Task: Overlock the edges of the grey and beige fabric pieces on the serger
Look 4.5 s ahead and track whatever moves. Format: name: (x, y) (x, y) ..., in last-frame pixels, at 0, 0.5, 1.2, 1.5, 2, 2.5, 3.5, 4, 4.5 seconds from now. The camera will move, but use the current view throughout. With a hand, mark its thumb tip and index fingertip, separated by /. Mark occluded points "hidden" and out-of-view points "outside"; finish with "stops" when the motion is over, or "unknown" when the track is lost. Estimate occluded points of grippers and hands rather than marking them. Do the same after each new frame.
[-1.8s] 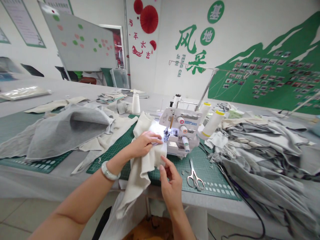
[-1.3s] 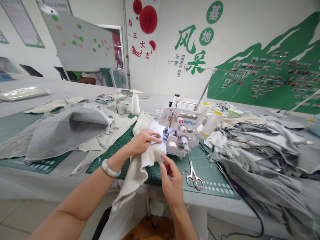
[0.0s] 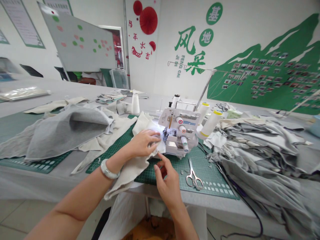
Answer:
beige fabric piece: (138, 162) (137, 161) (137, 160) (138, 160) (139, 160) (139, 162) (145, 160) stops
left hand: (157, 145)/(162, 142) (157, 144)/(162, 141) (156, 140)/(160, 138) (156, 139)/(158, 137) (156, 138)/(153, 139) (155, 140)/(150, 141) (161, 116)/(158, 122) (171, 112)/(171, 114) (170, 107)/(170, 111)

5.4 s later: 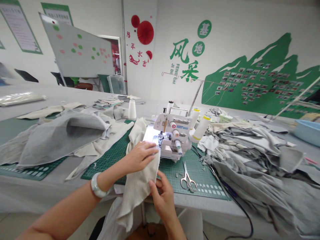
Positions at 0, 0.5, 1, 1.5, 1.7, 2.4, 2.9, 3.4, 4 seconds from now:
beige fabric piece: (140, 175) (140, 174) (139, 173) (136, 179) (136, 180) (129, 175) (130, 175) (131, 175) (131, 172)
right hand: (150, 181)/(150, 171) (151, 179)/(151, 173) (131, 194)/(138, 176) (140, 226)/(137, 209) (143, 223)/(140, 214) (116, 227)/(111, 220) (157, 185)/(155, 189) (159, 157)/(158, 149) (158, 153)/(155, 148)

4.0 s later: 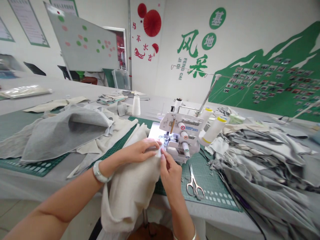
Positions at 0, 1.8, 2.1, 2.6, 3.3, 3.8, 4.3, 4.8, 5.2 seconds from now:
beige fabric piece: (134, 177) (137, 176) (135, 179) (135, 180) (134, 180) (134, 180) (136, 179) (137, 183) (139, 181)
left hand: (156, 154)/(161, 152) (164, 117)/(162, 121) (158, 148)/(162, 148) (159, 150)/(165, 150) (158, 151)/(165, 150) (160, 154)/(166, 152) (159, 152)/(165, 149) (159, 159)/(164, 152) (158, 156)/(162, 150)
right hand: (164, 157)/(160, 150) (164, 158)/(161, 149) (164, 159)/(161, 150) (161, 167)/(163, 154) (160, 168)/(162, 156) (160, 169)/(162, 157) (161, 170)/(159, 159) (159, 170)/(158, 159) (158, 172)/(158, 159)

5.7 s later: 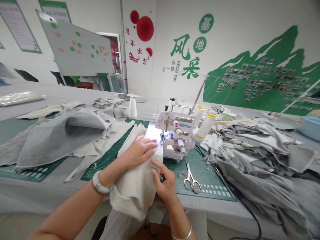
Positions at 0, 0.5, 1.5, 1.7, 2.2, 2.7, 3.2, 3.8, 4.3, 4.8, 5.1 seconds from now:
beige fabric piece: (137, 173) (137, 170) (138, 169) (138, 167) (138, 170) (138, 168) (139, 164) (139, 156) (141, 155) (141, 152) (141, 150)
left hand: (155, 151)/(159, 147) (153, 146)/(158, 143) (156, 148)/(160, 145) (156, 147)/(160, 143) (154, 155)/(161, 148) (154, 155)/(161, 151) (153, 152)/(159, 147) (154, 158)/(160, 150) (153, 155)/(159, 148) stops
right hand: (154, 170)/(151, 162) (151, 172)/(148, 163) (148, 173)/(144, 163) (148, 172)/(145, 163) (148, 172)/(142, 167) (146, 175)/(142, 165) (146, 174)/(142, 164) (145, 176)/(142, 168) (155, 173)/(152, 166) (156, 174)/(153, 166) (157, 171)/(155, 162)

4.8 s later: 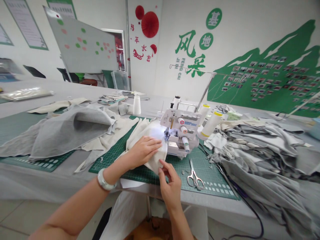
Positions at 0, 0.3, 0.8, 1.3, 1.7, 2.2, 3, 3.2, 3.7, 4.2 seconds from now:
beige fabric piece: (146, 148) (146, 146) (145, 141) (142, 137) (141, 136) (141, 135) (142, 134) (141, 134) stops
left hand: (157, 151)/(164, 147) (160, 151)/(164, 144) (161, 150)/(163, 141) (161, 151)/(166, 145) (160, 149)/(164, 143) (161, 146)/(164, 140) (160, 144)/(162, 139) (160, 143)/(162, 138) (161, 141)/(160, 137) (160, 139)/(157, 136)

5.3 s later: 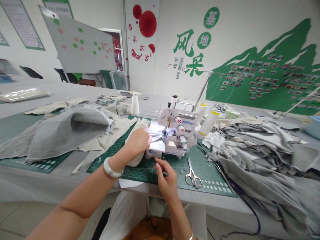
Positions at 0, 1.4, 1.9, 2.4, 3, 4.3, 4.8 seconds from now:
beige fabric piece: (136, 137) (141, 146) (141, 146) (141, 146) (138, 151) (145, 170) (134, 210)
right hand: (158, 165)/(154, 160) (140, 174)/(143, 153) (140, 174)/(143, 154) (139, 174)/(142, 154) (149, 169)/(147, 163) (163, 194)/(158, 185) outside/(138, 229)

